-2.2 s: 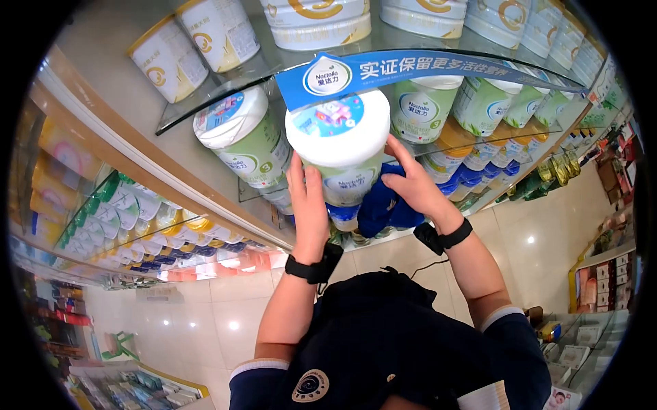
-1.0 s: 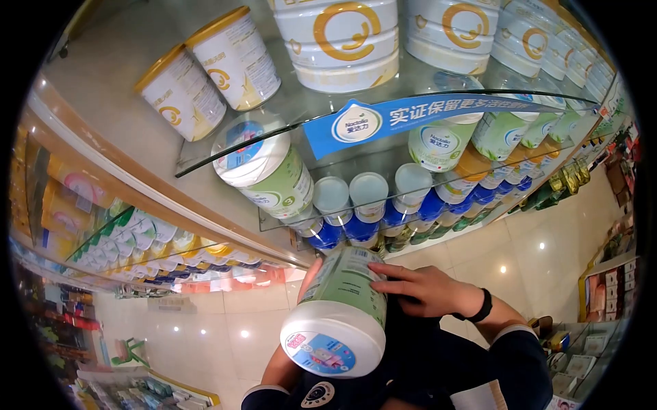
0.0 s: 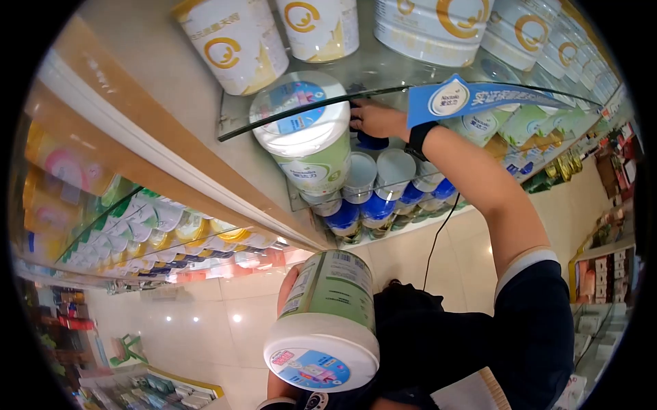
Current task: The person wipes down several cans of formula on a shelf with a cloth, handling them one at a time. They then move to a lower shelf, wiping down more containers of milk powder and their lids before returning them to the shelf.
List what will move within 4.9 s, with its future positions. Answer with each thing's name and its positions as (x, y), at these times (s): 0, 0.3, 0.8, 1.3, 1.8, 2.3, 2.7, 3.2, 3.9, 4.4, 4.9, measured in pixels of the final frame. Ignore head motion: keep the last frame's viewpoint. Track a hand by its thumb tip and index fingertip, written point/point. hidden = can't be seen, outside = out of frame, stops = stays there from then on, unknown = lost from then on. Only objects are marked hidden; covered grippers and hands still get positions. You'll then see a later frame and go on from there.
green Nactalia formula can: (324, 322) (332, 316) (356, 319) (358, 319) (394, 299) (414, 182) (408, 164) (412, 163) (398, 132) (405, 132) (405, 132)
blue cleaning cloth: (370, 135) (371, 147) (399, 143) (416, 237) (458, 286) (471, 227) (468, 212) (464, 212) (443, 175) (474, 192) (492, 185)
left hand: (286, 267)/(307, 254) (302, 259)/(322, 247) (327, 265)/(343, 253) (334, 270)/(346, 257) (363, 256)/(369, 244) (374, 190)/(372, 176) (377, 170)/(383, 159) (407, 224)/(366, 180) (416, 160)/(366, 125) (430, 168)/(397, 136) (481, 128)/(456, 85)
right hand: (349, 122)/(343, 113) (389, 174)/(374, 159) (410, 139)/(403, 120) (427, 245)/(420, 222) (449, 316)/(431, 244) (458, 221)/(446, 160) (456, 181)/(439, 140) (456, 177)/(438, 139) (435, 120)/(428, 104) (484, 163)/(488, 139) (497, 156)/(514, 121)

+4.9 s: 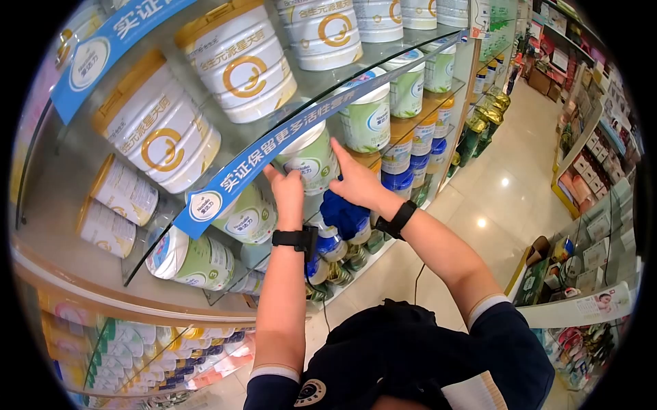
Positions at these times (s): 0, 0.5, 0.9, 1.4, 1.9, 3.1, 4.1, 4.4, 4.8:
green Nactalia formula can: (308, 160) (318, 151) (316, 158) (315, 164) stops
blue cleaning cloth: (344, 212) (357, 197) (364, 198) (365, 288) (351, 306) (310, 207) (381, 226) (364, 241) (366, 292)
small white-lidded milk powder can: (315, 212) (315, 212) (315, 212) (315, 212) (315, 212) (311, 214) (329, 225) (344, 262) (313, 307)
left hand: (299, 174)/(264, 152) (314, 174)/(269, 158) (328, 199)/(291, 178) (350, 294)/(344, 284) (342, 310)/(342, 302) (324, 209)/(293, 212) (350, 229)/(311, 228) (368, 270)/(312, 263) (340, 308)/(286, 317)
right hand: (334, 184)/(337, 138) (345, 169)/(334, 132) (349, 169)/(340, 136) (358, 273)/(350, 270) (355, 308)/(343, 285) (325, 213)/(310, 199) (377, 218)/(364, 207) (355, 234)/(344, 238) (349, 280)/(343, 291)

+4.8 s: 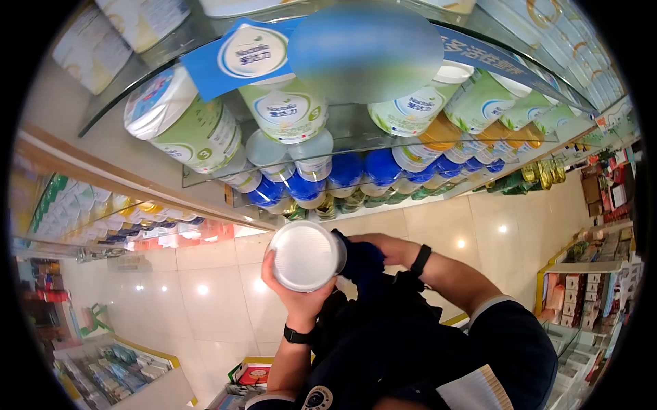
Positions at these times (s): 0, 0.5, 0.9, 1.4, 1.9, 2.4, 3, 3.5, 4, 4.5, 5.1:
blue cleaning cloth: (362, 262) (352, 114) (353, 128) (374, 169) (349, 147) (351, 170) (432, 260) (452, 248) (451, 240) (447, 236) (443, 236)
small white-lidded milk powder can: (306, 256) (282, 286) (277, 293) (282, 298) (277, 290) (289, 285) (361, 193) (366, 148) (364, 151) (370, 148) (365, 152)
left hand: (334, 272)/(268, 253) (303, 295)/(246, 285) (294, 302)/(241, 289) (298, 313)/(247, 292) (295, 303)/(242, 285) (309, 300)/(260, 276) (378, 206)/(344, 177) (387, 151)/(354, 129) (380, 164)/(351, 135) (388, 154)/(362, 128) (339, 168)/(319, 142)
right hand: (354, 241)/(338, 245) (334, 123)/(340, 106) (352, 140)/(357, 126) (368, 189)/(363, 176) (343, 142)/(350, 127) (357, 186)/(346, 174) (444, 267)/(439, 243) (464, 254)/(460, 232) (463, 244)/(458, 223) (459, 239)/(452, 219) (454, 240)/(448, 219)

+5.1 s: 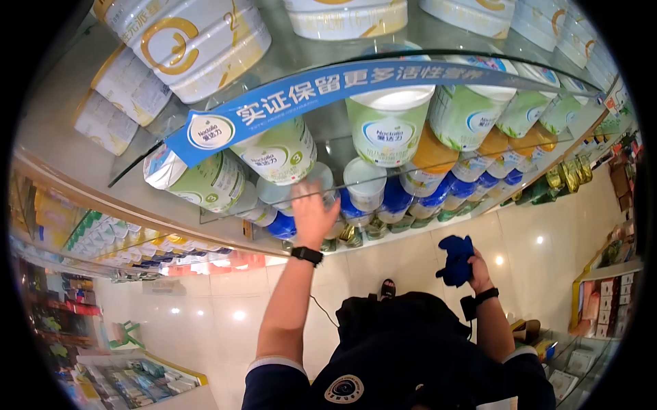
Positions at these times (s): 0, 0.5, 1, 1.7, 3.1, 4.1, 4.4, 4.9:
blue cleaning cloth: (456, 259) (442, 281) (411, 295) (300, 215) (359, 279) hidden hidden (325, 200)
small white-lidded milk powder can: (316, 182) (320, 186) (316, 204) (297, 218) (291, 236) (239, 297) stops
left hand: (339, 202)/(317, 178) (326, 203)/(310, 167) (324, 217)/(302, 187) (305, 236)/(273, 206) (301, 255)/(272, 224) (251, 307)/(216, 287) (250, 313)/(216, 296) (253, 312)/(220, 291)
right hand: (467, 262)/(461, 242) (456, 280)/(458, 269) (427, 275)/(409, 280) (303, 219)/(301, 200) (365, 276)/(365, 253) (320, 166)/(329, 160) (305, 173)/(306, 160) (312, 217)/(311, 203)

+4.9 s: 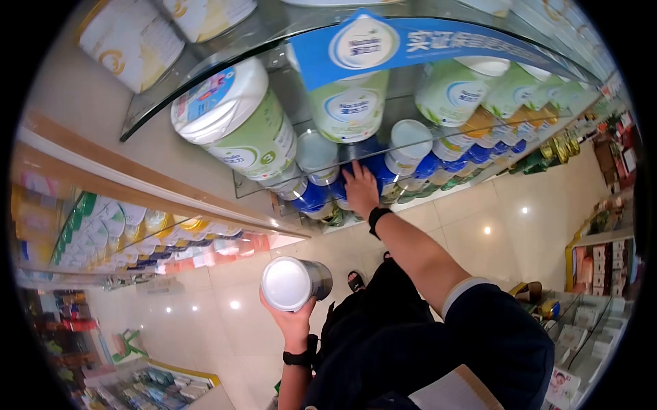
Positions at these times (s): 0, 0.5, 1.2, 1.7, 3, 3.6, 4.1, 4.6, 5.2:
blue cleaning cloth: (361, 166) (400, 236) (476, 263) (480, 247) (432, 232) (329, 157) (357, 173) (366, 226) (352, 184)
small white-lidded milk powder can: (294, 283) (339, 241) (373, 118) (381, 99) (384, 105) stops
small white-lidded milk powder can: (317, 156) (317, 156) (317, 156) hidden (343, 167) (325, 166) (335, 165) (331, 237) (267, 272)
left hand: (314, 297)/(265, 280) (356, 255)/(312, 227) (382, 129)/(364, 119) (387, 115)/(361, 97) (350, 182)/(326, 149) (343, 179)/(317, 151) (348, 187)/(321, 148) (340, 263)/(309, 214) (286, 294)/(233, 264)
right hand: (348, 185)/(345, 170) (416, 233)/(406, 220) (484, 265)/(481, 252) (489, 250)/(485, 238) (445, 226)/(439, 206) (327, 163)/(331, 144) (357, 192)/(346, 177) (368, 221)/(362, 213) (361, 159)/(366, 147)

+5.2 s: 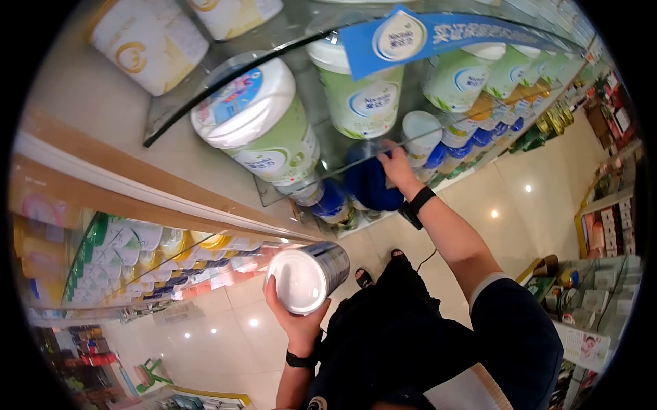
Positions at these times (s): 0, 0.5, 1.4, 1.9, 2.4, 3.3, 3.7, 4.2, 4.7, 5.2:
blue cleaning cloth: (372, 180) (333, 124) (439, 224) (475, 225) (453, 226) (335, 187) (313, 198) (389, 249) (341, 225) hidden
small white-lidded milk powder can: (306, 278) (304, 294) (354, 163) hidden hidden (332, 140) (332, 140) (332, 140) (332, 140) hidden
small white-lidded milk powder can: (304, 190) (304, 190) (304, 190) (304, 190) (307, 186) (314, 192) (315, 197) (356, 229) (282, 282) (273, 315)
left hand: (326, 298)/(269, 275) (329, 310)/(273, 299) (369, 171)/(334, 153) (341, 141)/(335, 130) (325, 179)/(308, 160) (336, 199)/(293, 182) (333, 198)/(316, 181) (377, 250)/(321, 215) (304, 289)/(236, 280) (287, 318)/(233, 318)
right hand: (378, 155)/(379, 142) (319, 148)/(321, 131) (442, 227)/(443, 211) (480, 226)/(481, 211) (459, 224)/(457, 208) (331, 184)/(323, 164) (334, 205)/(318, 202) (384, 210)/(364, 212) (344, 209)/(336, 208) (292, 172)/(288, 160)

